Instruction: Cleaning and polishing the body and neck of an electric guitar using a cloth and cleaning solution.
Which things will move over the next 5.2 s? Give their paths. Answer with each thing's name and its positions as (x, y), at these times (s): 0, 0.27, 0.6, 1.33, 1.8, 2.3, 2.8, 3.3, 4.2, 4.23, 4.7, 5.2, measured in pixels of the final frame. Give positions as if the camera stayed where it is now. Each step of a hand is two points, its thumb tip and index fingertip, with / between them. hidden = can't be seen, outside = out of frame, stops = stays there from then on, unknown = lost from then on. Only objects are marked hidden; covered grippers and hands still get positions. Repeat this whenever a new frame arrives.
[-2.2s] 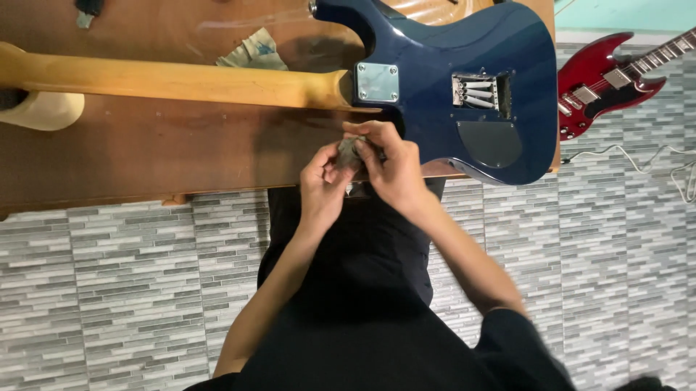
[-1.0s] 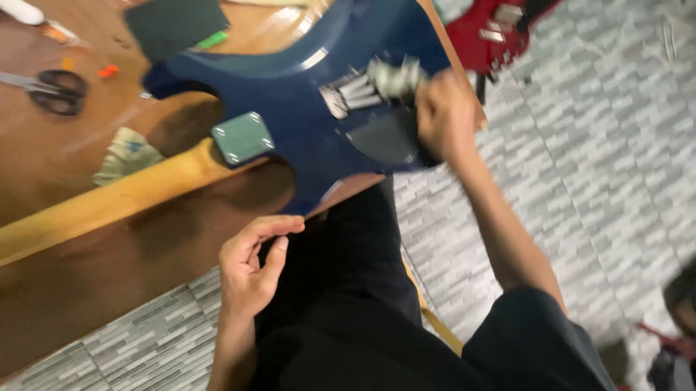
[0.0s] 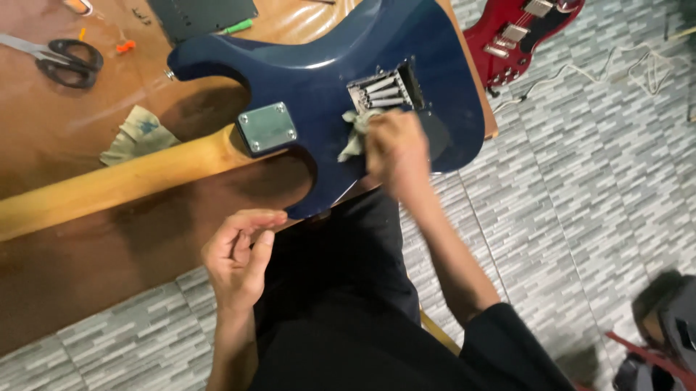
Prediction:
pale grey-green polishing cloth: (358, 133) (358, 128) (409, 119) (420, 152) (421, 154) (420, 153) (337, 133) (370, 123) (324, 140) (318, 160) (345, 163) (370, 197)
left hand: (269, 226)/(271, 214) (283, 223)/(284, 211) (297, 209)/(297, 198) (399, 166)/(378, 118) (378, 125)/(375, 119) (391, 110)/(412, 56) (269, 108)/(274, 94) (222, 228)/(229, 220) (247, 225)/(254, 218) (249, 225)/(255, 218) (323, 209)/(296, 172) (344, 208)/(343, 198)
right hand: (377, 126)/(377, 135) (372, 128)/(375, 141) (427, 116)/(415, 115) (433, 160)/(421, 144) (433, 162)/(421, 147) (432, 162)/(420, 148) (353, 135)/(338, 132) (371, 138)/(360, 133) (339, 178)/(328, 172) (335, 184)/(324, 178) (363, 143)/(360, 151) (439, 169)/(422, 177)

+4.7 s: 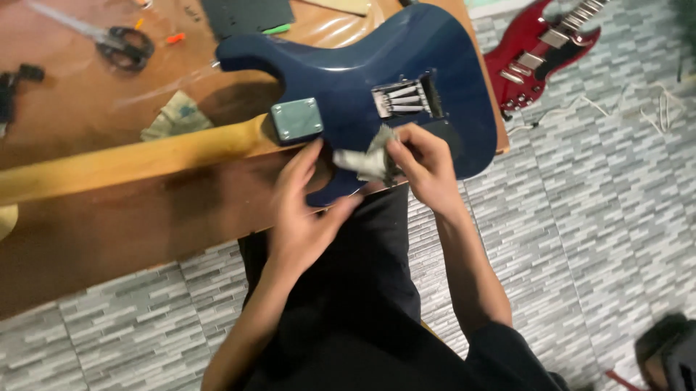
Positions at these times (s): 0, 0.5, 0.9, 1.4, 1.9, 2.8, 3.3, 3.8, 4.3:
pale grey-green polishing cloth: (370, 159) (394, 185) (367, 144) (347, 136) (344, 78) (323, 74) (346, 79) (371, 72) (361, 136)
left hand: (348, 194)/(328, 158) (370, 192)/(369, 185) (343, 147)/(321, 136) (285, 195)/(284, 191) (316, 204)/(310, 192) stops
right hand: (389, 141)/(385, 149) (461, 163)/(443, 171) (339, 187)/(338, 151) (320, 175)/(319, 121) (315, 102)/(318, 60) (309, 71)/(303, 42) (334, 85)/(330, 53) (351, 76)/(352, 53) (330, 164)/(330, 119)

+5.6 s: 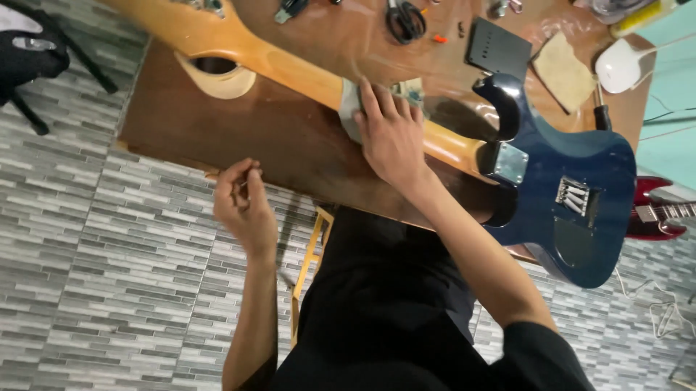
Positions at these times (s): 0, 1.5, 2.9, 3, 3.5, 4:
pale grey-green polishing cloth: (357, 109) (371, 104) (365, 113) (376, 115) (372, 106) (533, 237)
left hand: (253, 173)/(250, 163) (294, 186)/(294, 176) (288, 192)/(291, 184) (285, 190)/(288, 182) (307, 186)/(310, 176) (418, 166)/(407, 125)
right hand: (349, 112)/(356, 78) (327, 142)/(366, 94) (341, 146)/(367, 89) (348, 154)/(376, 92) (386, 134)/(370, 93) (560, 245)/(556, 215)

